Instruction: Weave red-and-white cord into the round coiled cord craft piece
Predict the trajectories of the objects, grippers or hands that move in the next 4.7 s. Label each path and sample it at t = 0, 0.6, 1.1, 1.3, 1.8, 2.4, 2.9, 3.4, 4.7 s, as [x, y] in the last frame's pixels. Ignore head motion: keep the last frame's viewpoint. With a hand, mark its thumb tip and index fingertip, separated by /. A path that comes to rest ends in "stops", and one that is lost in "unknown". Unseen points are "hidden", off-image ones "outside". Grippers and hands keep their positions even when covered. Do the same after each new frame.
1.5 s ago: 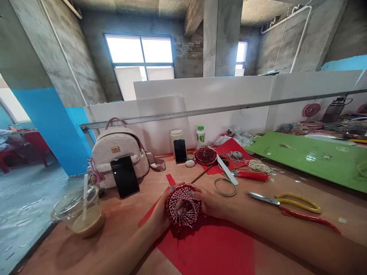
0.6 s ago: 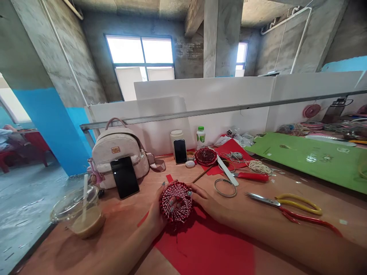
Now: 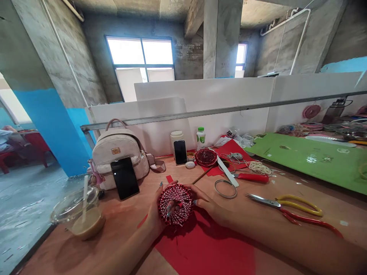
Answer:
round red-and-white coiled cord craft piece: [175, 204] [174, 202] [174, 202] [174, 202] [174, 202] [174, 202] [174, 202] [176, 203] [187, 209]
left hand: [164, 182]/[176, 183] [164, 182]/[173, 185] [166, 182]/[173, 183] [167, 183]/[173, 183] [166, 184]/[172, 183] [165, 185]/[172, 184] [165, 184]/[171, 184] [167, 185]/[173, 184] [176, 188]/[182, 187]
right hand: [194, 206]/[181, 193] [187, 197]/[187, 199] [189, 196]/[186, 198] [188, 198]/[186, 201] [189, 196]/[188, 196] [189, 197]/[186, 197] [190, 194]/[187, 195] [192, 199]/[187, 194] unknown

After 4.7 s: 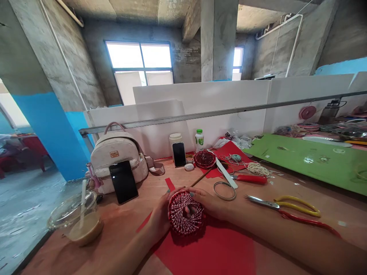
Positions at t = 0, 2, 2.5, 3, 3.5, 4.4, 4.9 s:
round red-and-white coiled cord craft piece: [186, 212] [184, 187] [182, 197] [183, 199] [184, 199] [185, 192] [179, 196]
left hand: [175, 191]/[181, 190] [168, 186]/[176, 184] [174, 195]/[175, 185] [183, 200]/[179, 186] [183, 199]/[182, 187] [170, 187]/[176, 184] [173, 189]/[176, 185]

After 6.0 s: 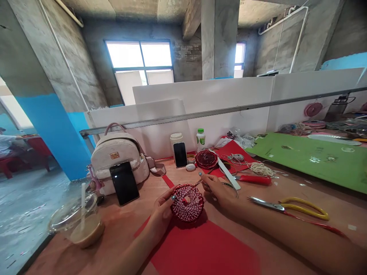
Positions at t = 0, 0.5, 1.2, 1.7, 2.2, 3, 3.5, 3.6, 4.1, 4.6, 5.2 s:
round red-and-white coiled cord craft piece: [187, 203] [188, 203] [186, 205] [189, 205] [187, 207] [212, 254] outside outside outside outside outside
left hand: [176, 197]/[178, 186] [175, 194]/[179, 186] [176, 195]/[179, 186] [176, 196]/[177, 187] [175, 196]/[176, 189] [207, 214]/[204, 213] [211, 252]/[218, 248] [214, 249]/[221, 251] [213, 250]/[224, 253] [215, 258]/[223, 255] [208, 251]/[206, 256]
right hand: [198, 173]/[205, 185] [201, 173]/[199, 179] stops

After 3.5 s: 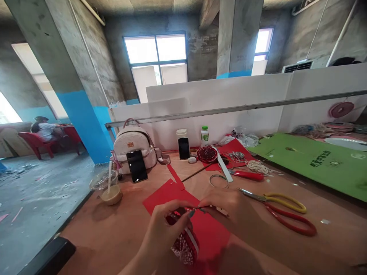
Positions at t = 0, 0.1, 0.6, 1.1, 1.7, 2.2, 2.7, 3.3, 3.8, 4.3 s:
round red-and-white coiled cord craft piece: [183, 239] [185, 242] [184, 244] [184, 242] [187, 246] [185, 243] [184, 243] [183, 246] [183, 243] [184, 235]
left hand: [190, 212]/[195, 211] [191, 210]/[197, 212] [191, 210]/[198, 212] [192, 215]/[197, 214] [187, 209]/[186, 212] [186, 208]/[192, 211] [187, 212]/[195, 216] [183, 215]/[188, 219] [187, 220]/[189, 210] [174, 196]/[174, 193]
right hand: [202, 204]/[199, 210] [202, 206]/[200, 212] [203, 206]/[201, 212] [202, 208]/[199, 215] [204, 208]/[202, 220] [200, 209]/[198, 218] [201, 209]/[198, 218] [199, 211]/[197, 221] [202, 205]/[200, 214] [222, 212]/[214, 212]

